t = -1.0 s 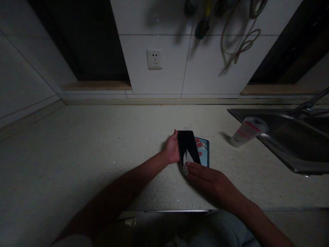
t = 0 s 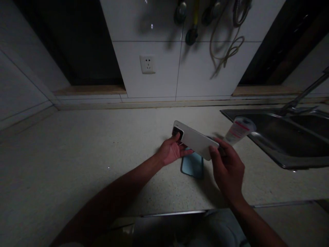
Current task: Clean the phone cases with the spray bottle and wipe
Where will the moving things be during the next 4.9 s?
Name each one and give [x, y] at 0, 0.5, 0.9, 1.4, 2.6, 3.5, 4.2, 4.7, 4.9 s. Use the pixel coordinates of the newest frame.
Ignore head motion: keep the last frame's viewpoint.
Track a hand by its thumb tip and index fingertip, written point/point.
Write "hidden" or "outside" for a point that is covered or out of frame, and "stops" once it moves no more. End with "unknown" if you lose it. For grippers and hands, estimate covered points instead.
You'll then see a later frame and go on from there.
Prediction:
white smartphone: [195, 140] [182, 151] [182, 152] [182, 152] [179, 152] [182, 154] [179, 150] stops
small grey-white wipe: [192, 157] [203, 160] [200, 142] [182, 138] [178, 138] [178, 130] [168, 152] [180, 166] [185, 163]
left hand: [178, 134]/[184, 135] [171, 130]/[182, 131] [163, 130]/[185, 132] [166, 129]/[187, 133] [167, 131]/[180, 131] [168, 130]/[181, 133] [164, 129]/[183, 132] [166, 131]/[182, 132] [166, 131]/[182, 132]
right hand: [209, 148]/[210, 141] [192, 163]/[192, 154] [201, 144]/[197, 137] [165, 155]/[163, 140] [179, 145]/[176, 132] [182, 132]/[180, 135] [173, 158]/[168, 158] [191, 177]/[183, 175] [199, 171]/[188, 168]

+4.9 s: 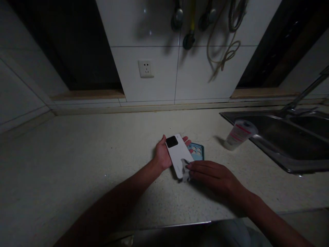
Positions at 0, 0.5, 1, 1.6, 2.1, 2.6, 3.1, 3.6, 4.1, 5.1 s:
white smartphone: [180, 155] [179, 156] [178, 154] [186, 147] [173, 139] [170, 147] [173, 145] [174, 145] [176, 149] [179, 154]
light blue phone case: [197, 154] [197, 154] [197, 154] [197, 154] [197, 154] [197, 154] [197, 154] [197, 154] [197, 154] [196, 162]
small grey-white wipe: [186, 170] [185, 156] [177, 143] [188, 138] [171, 147] [185, 156] [179, 153] [186, 153] [222, 156] [225, 159]
left hand: [166, 135]/[182, 136] [165, 136]/[180, 136] [163, 135]/[175, 136] [164, 132]/[179, 134] [174, 135]/[179, 134] [163, 133]/[174, 133] [165, 135]/[179, 136] [165, 135]/[177, 136] [169, 134]/[180, 138] [174, 140]/[174, 138]
right hand: [201, 178]/[189, 176] [195, 160]/[188, 156] [182, 145]/[179, 142] [191, 139]/[188, 137] [172, 152]/[170, 152] [192, 163]/[186, 162] [186, 154]/[183, 155] [189, 154]/[188, 154] [225, 159]/[226, 155] [188, 148]/[188, 147]

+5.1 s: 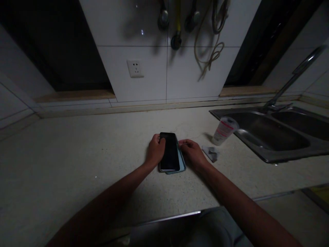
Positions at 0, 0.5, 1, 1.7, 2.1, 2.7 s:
white smartphone: [169, 152] [167, 150] [168, 150] [172, 150] [172, 150] [177, 151]
light blue phone case: [180, 158] [178, 154] [177, 149] [174, 153] [175, 151] [179, 153]
left hand: [164, 138]/[165, 136] [163, 137]/[162, 134] [162, 138]/[160, 133] [164, 133]/[165, 137] [164, 133]/[163, 137] [171, 140]/[169, 146]
right hand: [178, 145]/[178, 145] [177, 145]/[177, 143] [171, 160]/[171, 137] [169, 162]/[170, 141] [170, 162]/[171, 139] [181, 144]/[178, 144]

